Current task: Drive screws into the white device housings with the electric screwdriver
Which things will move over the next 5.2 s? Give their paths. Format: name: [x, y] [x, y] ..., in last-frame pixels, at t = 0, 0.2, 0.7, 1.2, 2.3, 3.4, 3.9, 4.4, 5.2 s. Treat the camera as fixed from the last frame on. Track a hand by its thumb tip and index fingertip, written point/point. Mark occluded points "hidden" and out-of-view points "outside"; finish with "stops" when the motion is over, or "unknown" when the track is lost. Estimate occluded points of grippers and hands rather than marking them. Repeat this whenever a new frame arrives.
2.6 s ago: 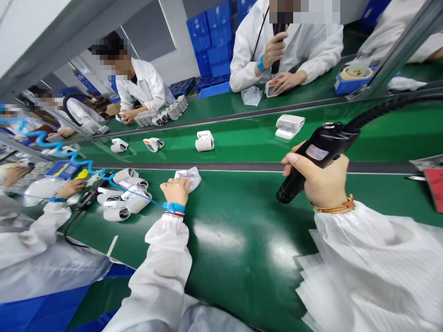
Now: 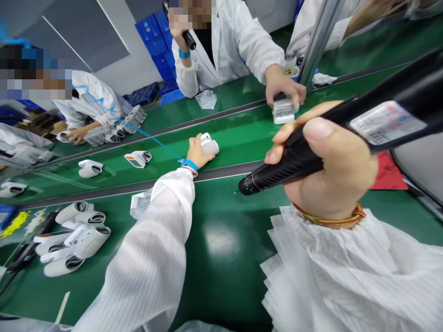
black electric screwdriver: [339, 140] [331, 161] [224, 221] [226, 204] [222, 204] [242, 171] [248, 162] stops
white device housing with grey cuff: [208, 146] [211, 179] [184, 251] [179, 249] [190, 245] [195, 223] [194, 209] [210, 133] [210, 133]
tiny screw: [235, 192] [226, 204] [168, 252] hidden hidden hidden hidden hidden hidden
left hand: [214, 158]/[201, 134] [220, 192]/[205, 158] [229, 242]/[222, 214] [230, 240]/[223, 212] [231, 237]/[224, 211] [220, 231]/[215, 198] [197, 211]/[192, 195] [200, 141]/[198, 143] [155, 202]/[153, 204]
right hand: [301, 124]/[303, 131] [359, 101]/[341, 136] [201, 220]/[235, 193] [209, 198]/[230, 185] [208, 199]/[219, 186] [220, 169]/[226, 168] [223, 161]/[235, 159] [226, 159]/[235, 155] [225, 161]/[230, 164]

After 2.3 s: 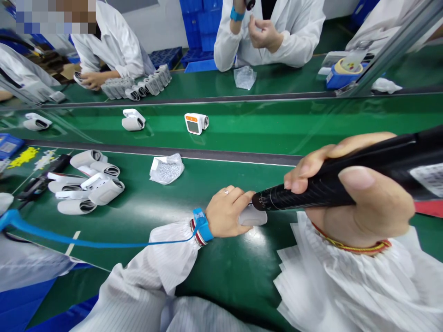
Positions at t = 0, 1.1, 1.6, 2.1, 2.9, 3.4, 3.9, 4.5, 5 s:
black electric screwdriver: [353, 175] [317, 153] [321, 146] [319, 147] [321, 148] [327, 149] [341, 159] [440, 136] outside
white device housing with grey cuff: [252, 215] [239, 196] [243, 182] [276, 104] stops
white device housing with grey cuff: [134, 120] [134, 120] [134, 120] [134, 120] [134, 120] [134, 120] [134, 120] [215, 113] [226, 121]
tiny screw: hidden hidden hidden hidden hidden hidden [250, 197] [303, 188] [325, 177]
left hand: [258, 221]/[254, 195] [240, 213]/[245, 180] [226, 188]/[218, 171] [238, 117]/[232, 120] [173, 169]/[170, 171] [223, 183]/[220, 183] [257, 201]/[246, 198] [221, 145]/[216, 115] [220, 136]/[215, 111]
right hand: [333, 165]/[339, 155] [285, 147]/[291, 147] [291, 138]/[304, 140] [295, 137]/[304, 136] [291, 139]/[294, 144] [297, 137]/[300, 144] [304, 147]/[304, 149] [372, 126]/[370, 131] [411, 115]/[411, 119]

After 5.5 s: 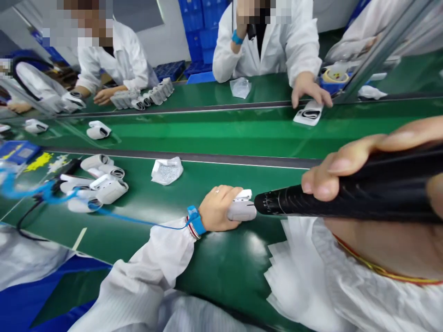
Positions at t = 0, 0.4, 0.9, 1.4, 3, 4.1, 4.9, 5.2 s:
black electric screwdriver: [356, 151] [317, 180] [298, 177] [287, 176] hidden [286, 155] [288, 151] [285, 151]
white device housing with grey cuff: [242, 207] [238, 214] [237, 213] [235, 212] [226, 195] [233, 202] [238, 219] [238, 217]
left hand: [241, 217]/[244, 191] [243, 225]/[245, 198] [244, 224]/[246, 197] [243, 222]/[246, 197] [233, 214]/[232, 179] [228, 197]/[242, 197] [233, 233]/[250, 210] [233, 231]/[249, 207]

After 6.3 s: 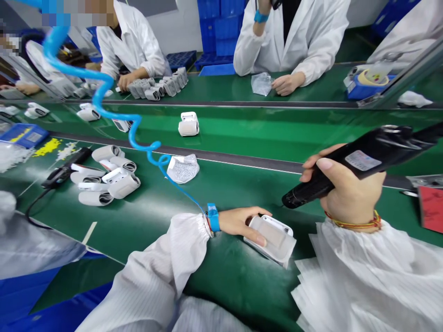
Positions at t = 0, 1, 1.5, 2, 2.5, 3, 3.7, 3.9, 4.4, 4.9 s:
black electric screwdriver: [346, 166] [348, 166] [352, 165] [354, 163] [353, 162] [354, 162] outside outside outside outside
white device housing with grey cuff: [271, 239] [270, 238] [263, 235] [413, 118] stops
white device housing with orange face: [122, 123] [122, 123] [122, 123] [122, 123] [122, 123] [122, 123] [122, 123] [122, 123] [122, 123] [194, 127]
tiny screw: hidden hidden hidden hidden hidden hidden [267, 203] [268, 202] [304, 211] [326, 196]
left hand: [266, 247]/[274, 219] [266, 249]/[274, 218] [255, 240]/[264, 216] [259, 132]/[253, 132] [188, 171]/[183, 169] [186, 166]/[184, 166] [273, 206]/[265, 205] [272, 203]/[265, 203] [271, 208]/[264, 187] [198, 126]/[186, 118]
right hand: [316, 159]/[320, 158] [317, 160]/[323, 157] [318, 156]/[323, 155] [328, 148]/[334, 150] [325, 147]/[329, 152] [324, 151]/[324, 157] [423, 166]/[424, 160] [426, 165]/[427, 160] [395, 166]/[395, 163] [417, 159]/[426, 161]

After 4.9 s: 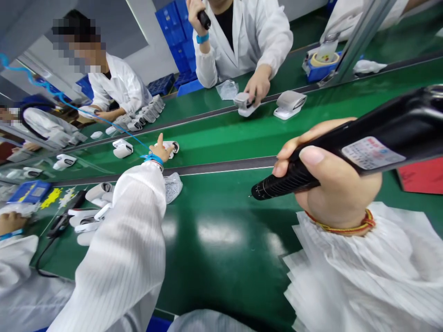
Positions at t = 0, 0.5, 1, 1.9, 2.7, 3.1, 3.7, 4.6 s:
black electric screwdriver: [343, 152] [378, 157] [306, 209] [278, 206] [270, 208] [274, 194] [279, 191] [297, 157]
white device housing with orange face: [170, 148] [217, 169] [224, 216] [220, 224] [222, 225] [223, 226] [226, 226] [218, 216]
tiny screw: [249, 196] [260, 197] [218, 229] hidden hidden hidden hidden hidden
left hand: [175, 146]/[163, 142] [215, 177]/[205, 169] [247, 221]/[237, 188] [249, 232]/[247, 199] [248, 233]/[248, 199] [250, 230]/[250, 200] [250, 231]/[251, 200] [242, 227]/[237, 191]
right hand: [299, 150]/[306, 150] [365, 128]/[366, 134] unknown

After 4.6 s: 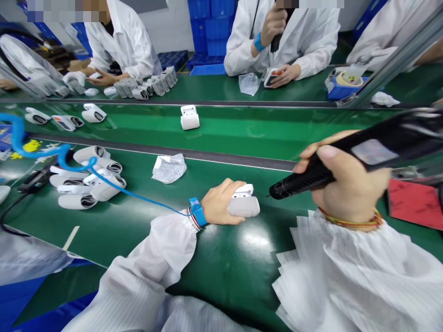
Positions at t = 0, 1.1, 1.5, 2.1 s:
black electric screwdriver: [350, 159] [325, 156] [320, 157] [365, 161]
white device housing with orange face: [243, 202] [287, 106] stops
left hand: [242, 219]/[246, 184] [248, 149]/[241, 140] [174, 172]/[170, 172] [205, 180]/[202, 182]
right hand: [319, 150]/[322, 150] [293, 148]/[306, 150] [291, 149]/[297, 153] [335, 149]/[336, 149]

